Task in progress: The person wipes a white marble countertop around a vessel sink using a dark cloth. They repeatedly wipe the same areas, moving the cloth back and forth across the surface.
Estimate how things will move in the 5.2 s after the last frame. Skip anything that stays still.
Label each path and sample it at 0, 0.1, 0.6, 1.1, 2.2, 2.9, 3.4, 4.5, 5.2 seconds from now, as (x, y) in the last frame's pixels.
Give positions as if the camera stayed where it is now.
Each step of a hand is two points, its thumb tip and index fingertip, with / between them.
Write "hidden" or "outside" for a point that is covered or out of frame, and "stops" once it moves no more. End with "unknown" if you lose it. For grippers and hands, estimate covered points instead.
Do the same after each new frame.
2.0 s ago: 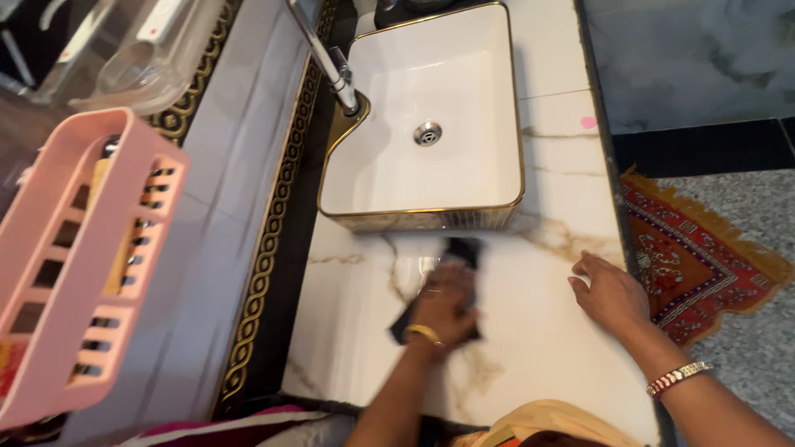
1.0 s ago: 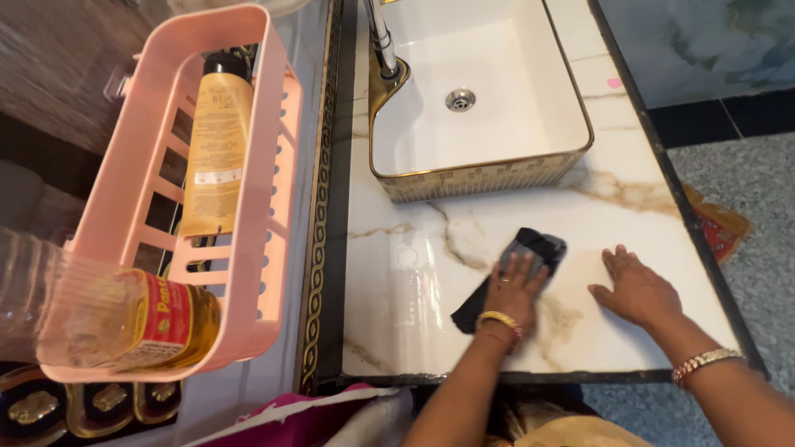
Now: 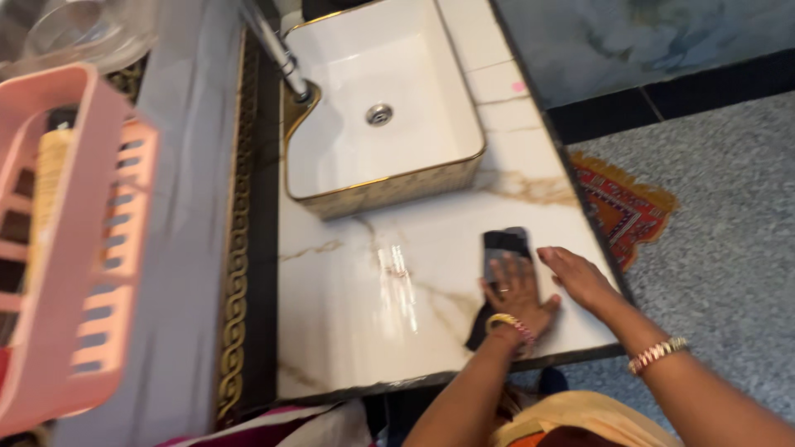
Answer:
black and grey cloth: (504, 283) (540, 274) (462, 272) (319, 303) (358, 286) (471, 299) (544, 277) (498, 158) (472, 140)
left hand: (558, 298)/(523, 258) (585, 289)/(560, 248) (501, 278)/(469, 244) (337, 280)/(297, 282) (389, 289)/(365, 260) (515, 322)/(476, 278) (598, 295)/(547, 254) (535, 145)/(487, 143) (482, 114)/(447, 126)
right hand: (546, 255)/(541, 254) (571, 252)/(565, 250) (561, 266)/(572, 242) (533, 273)/(543, 230) (542, 278)/(550, 227) (596, 264)/(592, 254) (683, 275)/(672, 262) (575, 133)/(565, 133) (536, 91)/(517, 84)

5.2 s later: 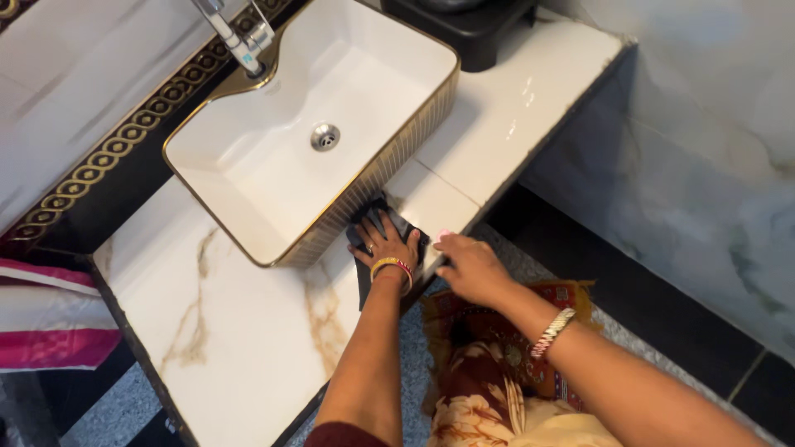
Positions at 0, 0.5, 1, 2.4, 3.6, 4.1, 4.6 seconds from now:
black and grey cloth: (383, 246) (445, 174) (513, 96) (503, 124) (502, 132) (570, 65) (553, 66)
left hand: (419, 232)/(380, 211) (483, 194)/(462, 153) (564, 101)/(527, 71) (462, 208)/(396, 178) (459, 211)/(397, 181) (457, 211)/(397, 185) (458, 214)/(396, 188)
right hand: (442, 271)/(439, 246) (464, 267)/(453, 247) (569, 148)/(561, 147) (479, 133)/(489, 97) (499, 148)/(489, 115) (554, 65)/(572, 30) (537, 74)/(557, 32)

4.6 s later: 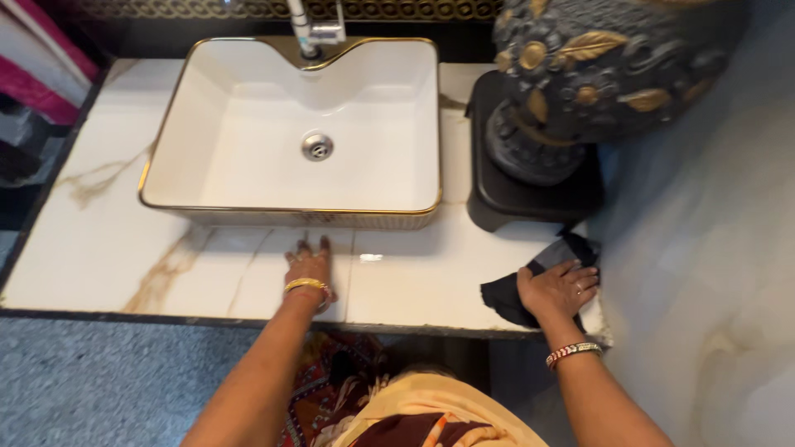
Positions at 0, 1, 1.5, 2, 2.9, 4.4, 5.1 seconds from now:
black and grey cloth: (543, 281) (520, 291) (363, 262) (252, 263) (106, 243) (96, 216) (158, 101)
left hand: (336, 304)/(322, 237) (339, 292)/(332, 243) (237, 298)/(224, 278) (152, 338)/(132, 316) (43, 294)/(26, 275) outside (25, 141)/(41, 116)
right hand: (524, 272)/(576, 261) (487, 310)/(503, 261) (351, 297)/(330, 259) (259, 302)/(220, 266) (79, 285)/(86, 238) (71, 238)/(89, 196) (136, 82)/(173, 87)

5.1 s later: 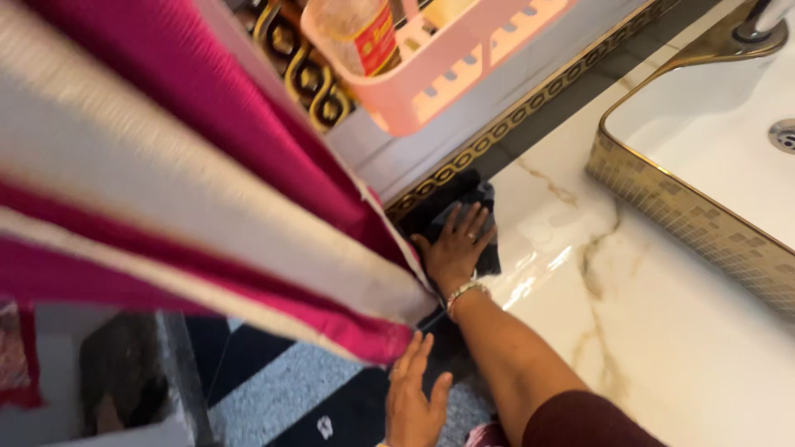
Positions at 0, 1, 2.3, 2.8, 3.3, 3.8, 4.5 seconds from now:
black and grey cloth: (457, 230) (601, 402) (648, 308) (518, 170) (450, 192) (641, 298) (473, 240)
left hand: (448, 373)/(427, 335) (459, 323)/(466, 234) (551, 318)/(520, 227) (483, 221)/(474, 181) (444, 206)/(437, 174) (500, 252)/(494, 213) (478, 253)/(469, 218)
right hand: (413, 235)/(459, 204) (571, 351)/(653, 381) (607, 287)/(663, 282) (497, 175)/(505, 145) (432, 218)/(441, 187) (604, 296)/(638, 268) (460, 263)/(471, 227)

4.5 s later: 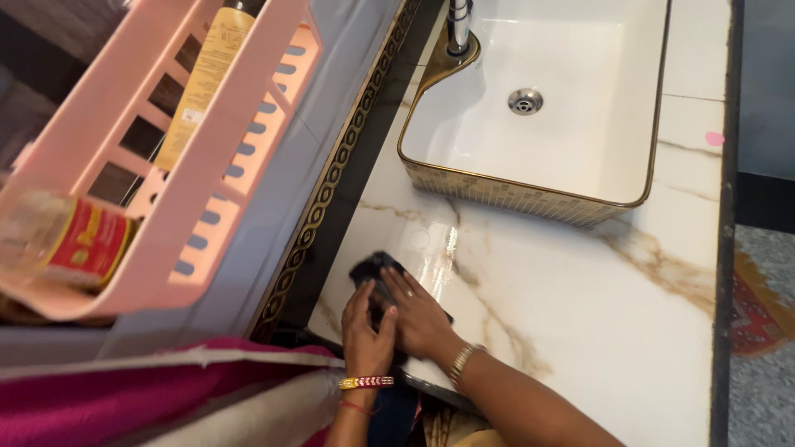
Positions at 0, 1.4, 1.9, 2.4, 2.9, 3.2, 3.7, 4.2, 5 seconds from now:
black and grey cloth: (385, 296) (622, 339) (587, 300) (461, 328) (612, 367) (472, 331) (593, 344) (641, 352) (630, 380)
left hand: (394, 308)/(371, 280) (438, 263)/(424, 227) (435, 266)/(421, 227) (435, 263)/(421, 225) (435, 262)/(421, 225) (435, 262)/(421, 226) (434, 262)/(419, 226) (436, 261)/(421, 224) (544, 312)/(523, 261)
right hand: (385, 323)/(378, 284) (589, 336)/(636, 316) (554, 301)/(596, 274) (438, 341)/(467, 309) (571, 360)/(621, 341) (449, 335)/(484, 304) (549, 339)/(603, 322) (601, 351)/(654, 320) (595, 384)/(629, 340)

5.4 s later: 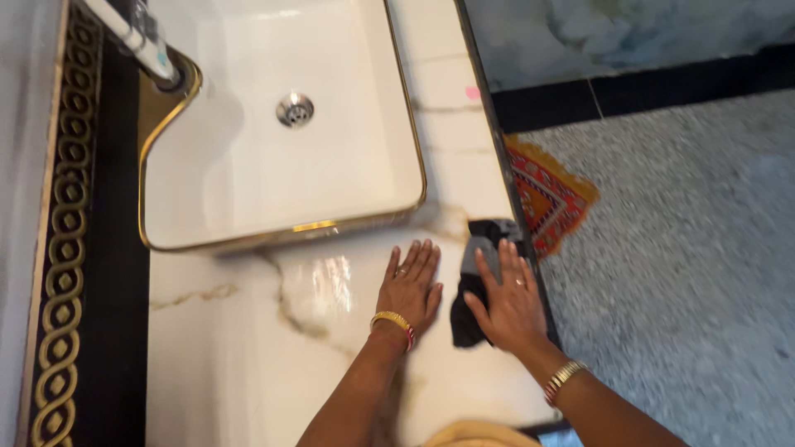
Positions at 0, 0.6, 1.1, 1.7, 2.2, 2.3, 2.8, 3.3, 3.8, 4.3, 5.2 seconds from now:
black and grey cloth: (487, 278) (410, 65) (397, 31) (447, 213) (489, 253) (483, 246) (276, 302) (476, 310) (228, 360) (426, 306) (204, 388)
left hand: (440, 285)/(433, 245) (445, 253)/(427, 219) (444, 248)/(427, 215) (453, 295)/(430, 261) (293, 342)/(241, 324) (288, 349)/(238, 331) (277, 365)/(218, 356) (261, 371)/(228, 351) outside/(158, 387) (161, 410)/(179, 372) outside/(137, 444)
right hand: (466, 294)/(479, 247) (392, 73)/(402, 42) (383, 41)/(389, 1) (427, 240)/(423, 214) (464, 264)/(485, 225) (447, 257)/(475, 220) (252, 319)/(257, 281) (466, 328)/(464, 289) (233, 378)/(213, 355) (412, 319)/(410, 285) (195, 405)/(180, 386)

